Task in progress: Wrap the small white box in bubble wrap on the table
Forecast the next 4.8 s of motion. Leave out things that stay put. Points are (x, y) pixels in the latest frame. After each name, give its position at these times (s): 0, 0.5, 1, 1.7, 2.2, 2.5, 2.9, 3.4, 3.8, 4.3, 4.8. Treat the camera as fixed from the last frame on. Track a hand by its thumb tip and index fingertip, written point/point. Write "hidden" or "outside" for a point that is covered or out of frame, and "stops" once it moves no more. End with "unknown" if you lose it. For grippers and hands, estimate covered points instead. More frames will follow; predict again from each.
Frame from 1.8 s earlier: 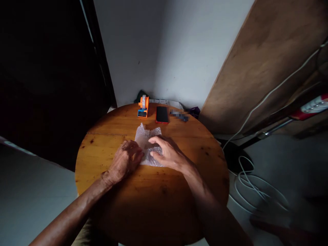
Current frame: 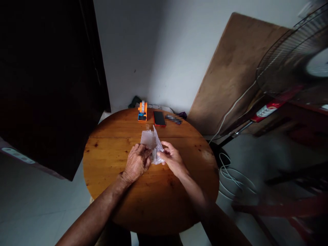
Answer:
left hand: (148, 156)/(154, 152) (148, 155)/(151, 142) (150, 152)/(148, 148) (149, 155)/(155, 149) (149, 155)/(155, 151) (149, 156)/(156, 150) (149, 156)/(155, 150) (149, 155)/(154, 150) (150, 155)/(154, 150) (150, 154)/(154, 150) (149, 154)/(151, 150)
right hand: (158, 152)/(159, 142) (153, 152)/(150, 144) (153, 158)/(147, 140) (157, 148)/(149, 142) (154, 143)/(154, 140) (150, 142)/(150, 140) (146, 141)/(149, 140) (148, 140)/(149, 140) (148, 142)/(148, 142) stops

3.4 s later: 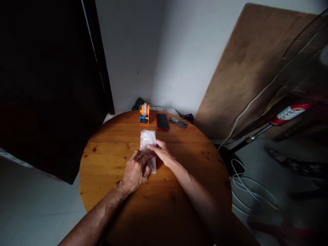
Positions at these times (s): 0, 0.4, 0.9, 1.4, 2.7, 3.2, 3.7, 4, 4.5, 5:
bubble wrap sheet: (148, 149) (149, 150) (148, 151) (148, 151) (148, 154) (148, 155) (148, 155) (148, 155) (146, 157) (148, 171)
left hand: (148, 163)/(153, 158) (149, 163)/(154, 157) (149, 162)/(154, 157) (147, 162)/(150, 157) (147, 161)/(148, 158) (147, 161)/(147, 158) (147, 161)/(147, 159) (147, 161)/(147, 158) (145, 160)/(140, 154) (139, 171)/(150, 163)
right hand: (147, 146)/(148, 146) (147, 149)/(147, 148) (148, 150)/(147, 149) (148, 150)/(147, 149) (147, 153)/(147, 155) (149, 154)/(151, 158) (149, 155)/(149, 159) (150, 154)/(152, 160) (150, 156)/(153, 162) (155, 175)/(147, 163)

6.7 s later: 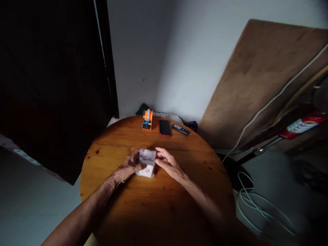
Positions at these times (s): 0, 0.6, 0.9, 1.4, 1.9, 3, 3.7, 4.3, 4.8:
small white box: (146, 169) (146, 168) (146, 166) (145, 165) hidden hidden hidden hidden (144, 162)
left hand: (147, 166)/(147, 151) (148, 163)/(147, 149) (147, 161)/(145, 148) (147, 158)/(143, 148) (142, 159)/(141, 147) (143, 157)/(142, 148) (143, 157)/(142, 155) (143, 157)/(142, 152) (139, 153)/(137, 148)
right hand: (155, 160)/(154, 148) (147, 148)/(147, 152) (147, 149)/(145, 152) (146, 153)/(142, 155) (146, 155)/(142, 157) (147, 156)/(141, 158) (148, 164)/(143, 165) (150, 160)/(144, 163) (152, 159)/(149, 156)

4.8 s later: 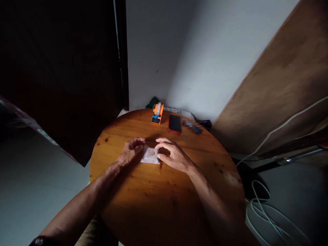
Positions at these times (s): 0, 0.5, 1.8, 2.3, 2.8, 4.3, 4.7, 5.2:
left hand: (146, 146)/(144, 141) (150, 150)/(149, 143) (147, 150)/(147, 143) (148, 150)/(148, 144) (150, 153)/(150, 145) (153, 157)/(153, 145) (152, 156)/(154, 147) (151, 159)/(154, 148)
right hand: (159, 154)/(156, 151) (157, 160)/(150, 143) (156, 154)/(154, 158) (153, 155)/(151, 160) (154, 151)/(153, 156) (154, 152)/(154, 157) (154, 153)/(152, 156) (153, 153)/(150, 158)

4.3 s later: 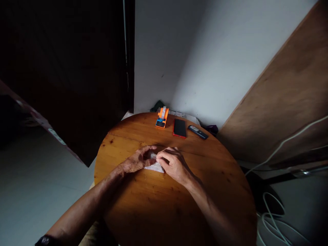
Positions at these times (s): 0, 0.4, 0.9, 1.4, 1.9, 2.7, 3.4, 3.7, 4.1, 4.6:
small white box: hidden hidden hidden hidden hidden (154, 164) (155, 168) (155, 172) hidden hidden
right hand: (158, 157)/(158, 162) (158, 158)/(156, 161) (157, 158)/(154, 163) (157, 159)/(154, 165) (159, 159)/(149, 155) (159, 161)/(156, 162) (166, 148)/(164, 151) (173, 141)/(171, 144) (176, 141)/(175, 143) (155, 157)/(162, 160)

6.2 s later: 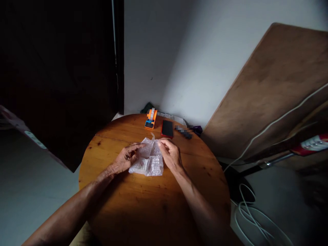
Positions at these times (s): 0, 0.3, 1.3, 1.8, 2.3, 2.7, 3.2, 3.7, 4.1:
bubble wrap sheet: (148, 158) (146, 153) (144, 152) (145, 153) (141, 160) (142, 159) (142, 163) stops
small white box: (141, 165) (139, 162) (142, 160) (142, 159) (142, 161) (142, 161) (145, 160) (192, 157) (192, 158)
left hand: (142, 155)/(145, 146) (138, 146)/(138, 140) (127, 146)/(127, 142) (133, 155)/(137, 147) (130, 185)/(129, 188) (141, 175)/(144, 150) (144, 179)/(139, 149) (149, 182)/(144, 156) (148, 180)/(144, 156)
right hand: (159, 143)/(158, 143) (163, 139)/(161, 142) (160, 150)/(154, 149) (160, 151)/(154, 149) (159, 151)/(154, 147) (162, 153)/(157, 146) (147, 165)/(142, 159) (194, 161)/(192, 150) (151, 159)/(145, 150)

